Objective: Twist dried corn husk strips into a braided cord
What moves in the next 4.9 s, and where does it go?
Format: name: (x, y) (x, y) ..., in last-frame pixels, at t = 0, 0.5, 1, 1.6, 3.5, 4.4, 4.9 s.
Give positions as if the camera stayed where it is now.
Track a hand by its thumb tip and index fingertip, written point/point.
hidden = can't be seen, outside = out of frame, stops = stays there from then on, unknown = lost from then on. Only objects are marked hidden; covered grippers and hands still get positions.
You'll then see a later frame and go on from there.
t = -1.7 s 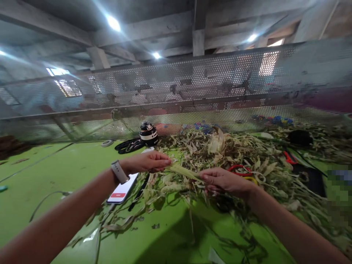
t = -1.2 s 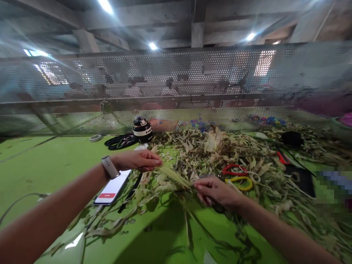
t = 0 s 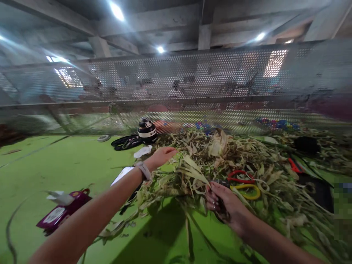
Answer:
bunch of pale green corn husk strips: (196, 172) (198, 180) (195, 177) (205, 186) (168, 153) (186, 151) (200, 172)
left hand: (180, 154)/(180, 159) (209, 192)/(212, 189) (202, 188)/(201, 188) (203, 218)/(204, 214) (158, 149)/(161, 145) (179, 144)/(183, 142) (192, 167)/(194, 167)
right hand: (209, 185)/(209, 194) (207, 191)/(207, 195) (208, 190)/(204, 190) (206, 200)/(204, 199) (208, 143)/(212, 145) (194, 154)/(197, 158) (193, 157)/(198, 158)

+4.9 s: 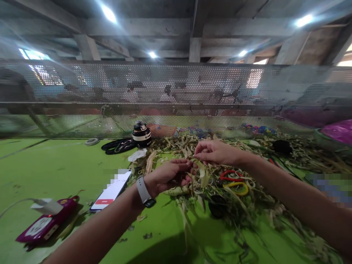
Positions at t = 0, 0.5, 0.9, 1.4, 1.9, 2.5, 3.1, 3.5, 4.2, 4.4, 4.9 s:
bunch of pale green corn husk strips: (200, 169) (202, 179) (204, 189) (216, 168) (194, 178) (191, 171) (195, 176) (188, 170) (194, 170) stops
left hand: (192, 166)/(194, 166) (192, 175)/(194, 178) (194, 185)/(197, 196) (199, 157)/(200, 165) (185, 169)/(181, 178) (182, 162)/(180, 170) (188, 183)/(189, 192) (180, 163)/(179, 173) (195, 171)/(193, 174) (196, 173)/(195, 173) (193, 175)/(194, 175)
right hand: (194, 157)/(197, 157) (200, 169)/(201, 170) (210, 167)/(213, 171) (190, 170)/(192, 180) (206, 181)/(201, 183) (192, 187)/(188, 193) (203, 174)/(199, 175) (192, 187)/(190, 196) (194, 179)/(198, 180) (193, 182)/(195, 180) (197, 178)/(198, 188)

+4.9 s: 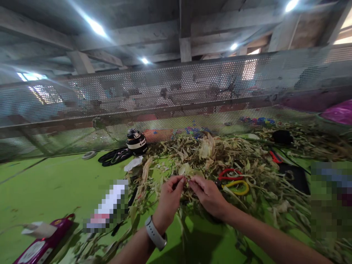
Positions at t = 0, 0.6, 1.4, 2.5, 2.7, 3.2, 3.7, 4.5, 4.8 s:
bunch of pale green corn husk strips: (186, 173) (185, 176) (185, 184) (181, 193) (180, 195) (184, 189) stops
left hand: (186, 179)/(188, 180) (189, 191)/(196, 188) (187, 201)/(187, 209) (186, 203)/(186, 205) (187, 203)/(186, 205) (185, 197)/(184, 203) (189, 206)/(185, 212) (179, 189)/(178, 194) (184, 195)/(183, 199)
right hand: (190, 183)/(192, 193) (193, 180)/(199, 190) (194, 190)/(200, 195) (195, 193)/(202, 197) (196, 211)/(202, 216) (197, 186)/(204, 190) (194, 179)/(199, 185) (198, 207)/(194, 215) (197, 187)/(194, 188)

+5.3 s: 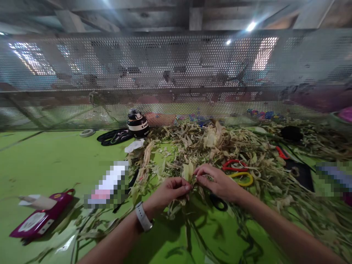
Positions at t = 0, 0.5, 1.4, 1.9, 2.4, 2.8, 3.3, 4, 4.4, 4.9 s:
left hand: (192, 188)/(190, 191) (191, 185)/(189, 192) (190, 194)/(188, 189) (189, 195)/(188, 190) (189, 195)/(188, 191) (189, 195)/(188, 190) (188, 189)/(189, 187) (188, 188)/(192, 187) (186, 187)/(191, 185) (185, 186)/(189, 185)
right hand: (198, 178)/(197, 179) (195, 182)/(197, 188) (200, 197)/(195, 193) (196, 197)/(194, 193) (196, 199)/(193, 192) (196, 195)/(194, 193) (195, 191)/(196, 191) (194, 185)/(191, 182) (192, 185)/(188, 187) (193, 182)/(190, 180)

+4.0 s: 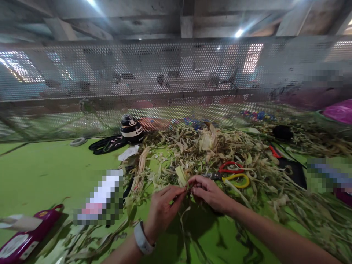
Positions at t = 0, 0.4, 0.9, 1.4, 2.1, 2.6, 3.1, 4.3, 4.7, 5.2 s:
left hand: (184, 195)/(188, 193) (183, 194)/(187, 191) (181, 192)/(185, 192) (182, 193)/(186, 193) (181, 186)/(180, 188) (181, 186)/(181, 187) (183, 189)/(182, 192) (183, 188)/(182, 191) (183, 187)/(182, 192) (182, 185)/(181, 191)
right hand: (191, 190)/(188, 188) (188, 191)/(184, 194) (190, 188)/(187, 186) (187, 192)/(188, 192) (200, 192)/(198, 192) (194, 186)/(197, 192) (190, 188)/(189, 183) (188, 182)/(191, 185) (188, 184)/(192, 191) (190, 184)/(191, 190)

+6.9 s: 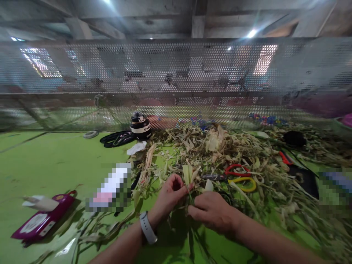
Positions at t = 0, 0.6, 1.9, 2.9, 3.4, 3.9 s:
bunch of pale green corn husk strips: (188, 177) (191, 179) (188, 177) (194, 178) (186, 164) (183, 167)
left hand: (192, 185)/(182, 187) (195, 192)/(186, 209) (177, 173)/(176, 175) (195, 189)/(197, 196) (172, 168)/(171, 164) (175, 171)/(174, 165)
right hand: (193, 213)/(190, 213) (198, 190)/(195, 195) (203, 180)/(208, 186) (207, 175)/(212, 183) (218, 155)/(220, 161) (222, 207)/(216, 196)

